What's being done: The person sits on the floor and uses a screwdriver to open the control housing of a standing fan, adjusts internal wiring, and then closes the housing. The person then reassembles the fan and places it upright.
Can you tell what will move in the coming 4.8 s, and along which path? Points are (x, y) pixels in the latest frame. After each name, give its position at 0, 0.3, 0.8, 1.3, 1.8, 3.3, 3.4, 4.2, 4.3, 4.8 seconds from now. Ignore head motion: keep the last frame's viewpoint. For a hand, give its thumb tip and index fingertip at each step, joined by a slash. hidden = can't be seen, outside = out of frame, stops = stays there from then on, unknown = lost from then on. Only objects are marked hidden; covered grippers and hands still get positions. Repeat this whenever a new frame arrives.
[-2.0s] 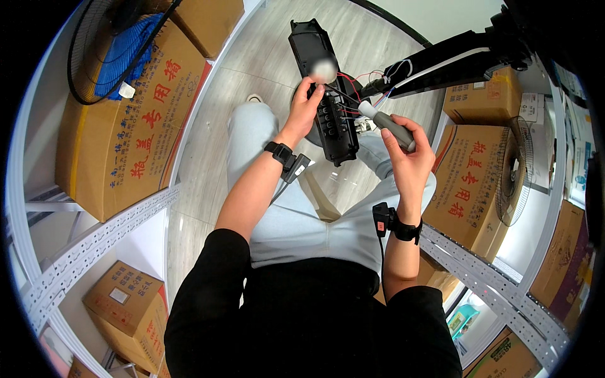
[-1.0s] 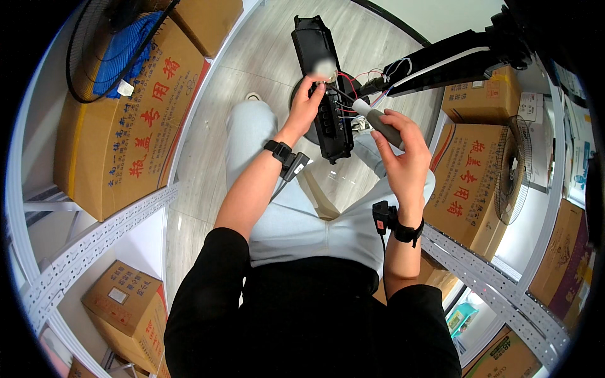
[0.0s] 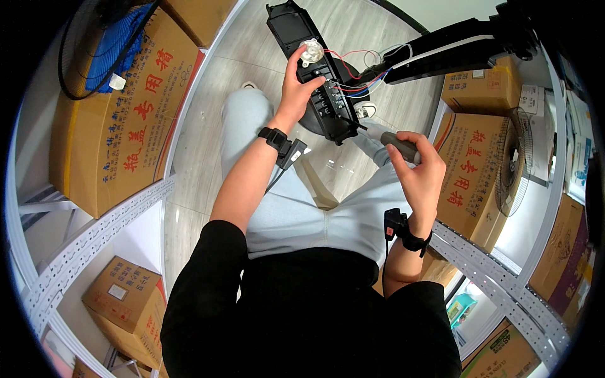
gray-handled screwdriver: (382, 136) (381, 136) (373, 135) (373, 134) (369, 132) (370, 129) (370, 130) (385, 130) (386, 129) (374, 131)
left hand: (325, 80)/(306, 45) (325, 80)/(302, 42) (320, 80)/(305, 52) (313, 84)/(314, 67) (313, 84)/(312, 65) (312, 84)/(312, 65) (312, 84)/(312, 65) (323, 80)/(327, 68) (323, 77)/(327, 69) (307, 68)/(319, 65)
right hand: (394, 147)/(402, 137) (391, 147)/(401, 136) (380, 138)/(396, 133) (380, 140)/(394, 131) (377, 139)/(389, 131) (380, 136)/(388, 129) (381, 136)/(390, 128) (397, 139)/(405, 128) (398, 139)/(407, 128) (385, 141)/(396, 135)

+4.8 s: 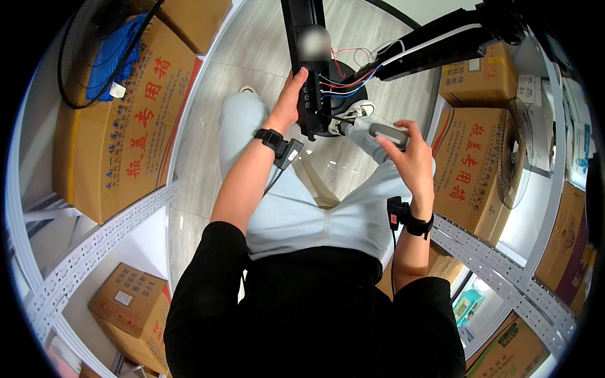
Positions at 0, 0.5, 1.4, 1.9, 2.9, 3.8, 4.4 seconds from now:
gray-handled screwdriver: (370, 128) (370, 130) (370, 128) (369, 127) (370, 126) (379, 126) (373, 95)
right hand: (381, 137)/(393, 131) (380, 136)/(389, 126) (383, 130)/(391, 129) (382, 133)/(392, 129) (382, 133)/(392, 125) (391, 135)/(402, 125) (383, 112)/(397, 99)

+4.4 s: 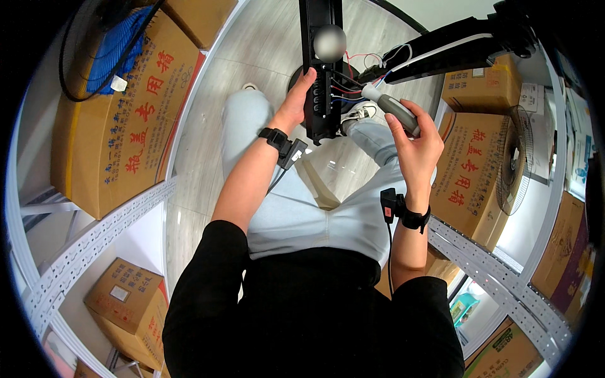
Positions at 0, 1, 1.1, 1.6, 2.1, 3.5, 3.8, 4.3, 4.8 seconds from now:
gray-handled screwdriver: (380, 98) (386, 94) (387, 93) (444, 127) (491, 187) hidden hidden (491, 226) (491, 226)
black fan control panel cover: (323, 70) (329, 72) (328, 71) (306, 54) (304, 37) (332, 14) (332, 14) (326, 17) (330, 4)
left hand: (311, 68)/(329, 69) (319, 70)/(333, 67) (320, 70)/(332, 66) (309, 73)/(308, 59) (328, 72)/(324, 53) (364, 81)/(351, 45) (369, 83)/(360, 47) (356, 95)/(359, 47) (356, 75)/(349, 33)
right hand: (389, 116)/(403, 103) (399, 114)/(404, 95) (400, 113)/(405, 95) (455, 144)/(449, 133) (481, 193)/(477, 180) (481, 213)/(486, 218) (502, 199)/(511, 200) (408, 97)/(412, 74) (387, 63)/(385, 62)

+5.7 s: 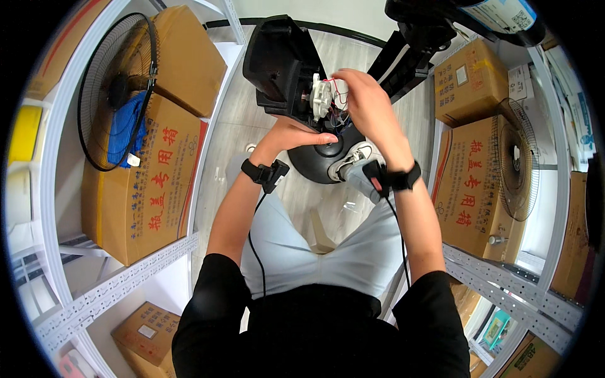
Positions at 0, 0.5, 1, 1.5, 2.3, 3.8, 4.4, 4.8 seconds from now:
black fan control panel cover: (291, 80) (290, 73) (317, 56) (340, 49) (357, 56) (376, 74) stops
black standing fan: (397, 71) (397, 71) (397, 71) (397, 71) (399, 71) (408, 70) (410, 64) (407, 64)
left hand: (335, 141)/(331, 105) (341, 132)/(334, 106) (360, 121)/(352, 88) (373, 117)/(356, 68) (371, 114)/(341, 61) (380, 123)/(359, 70) stops
right hand: (353, 94)/(339, 82) (349, 106)/(349, 105) (407, 101)/(399, 87) (410, 99)/(421, 81) (405, 88)/(416, 67) (392, 78)/(421, 57) (392, 59)/(416, 56) (388, 58)/(413, 55)

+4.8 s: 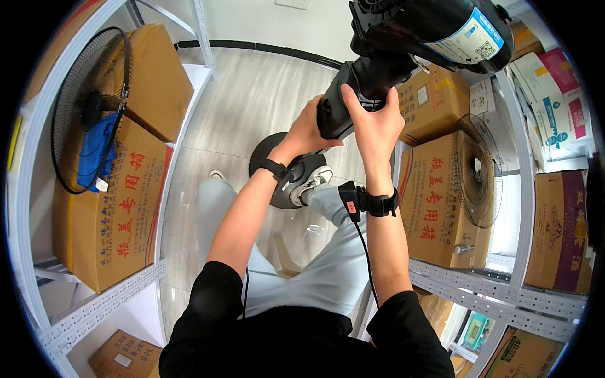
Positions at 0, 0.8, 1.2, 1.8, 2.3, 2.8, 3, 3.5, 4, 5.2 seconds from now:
black fan control panel cover: (336, 102) (332, 102) (329, 100) (317, 105) (320, 100) (323, 99) (322, 99) (335, 100) (337, 98) (331, 113)
black standing fan: (366, 92) (361, 95) (356, 101) (335, 104) (339, 103) (343, 103) (342, 104) (353, 103) (358, 100) (364, 108)
left hand: (339, 145)/(321, 96) (331, 147)/(321, 94) (329, 148)/(318, 95) (325, 149)/(311, 98) (331, 144)/(313, 98) (333, 142)/(315, 96) (331, 142)/(315, 97) (335, 143)/(323, 95) (339, 142)/(327, 95) (319, 157)/(310, 119)
right hand: (346, 88)/(372, 84) (338, 99)/(368, 81) (362, 137)/(365, 132) (312, 153)/(318, 140) (320, 155)/(325, 144) (370, 140)/(370, 132) (380, 127)/(382, 119) (351, 109)/(387, 91) (344, 103)/(382, 91) (342, 102)/(383, 90)

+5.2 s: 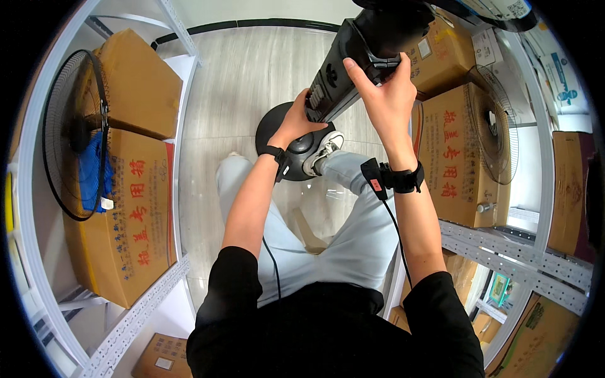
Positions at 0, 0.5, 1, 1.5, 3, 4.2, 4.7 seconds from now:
black fan control panel cover: (333, 77) (333, 74) (331, 72) (323, 70) (306, 80) (295, 80) (280, 71)
black standing fan: (369, 68) (369, 65) (363, 62) (349, 57) (333, 71) (323, 79) (308, 73)
left hand: (328, 125)/(311, 87) (331, 121)/(309, 86) (340, 118)/(302, 87) (338, 107)/(301, 92) (311, 127)/(305, 105) (311, 129)/(302, 104) (305, 127)/(294, 100)
right hand: (345, 65)/(389, 47) (343, 65)/(388, 45) (341, 61)/(385, 46) (331, 59)/(376, 44) (348, 72)/(340, 59) (337, 82)/(339, 66) (325, 92)/(324, 76)

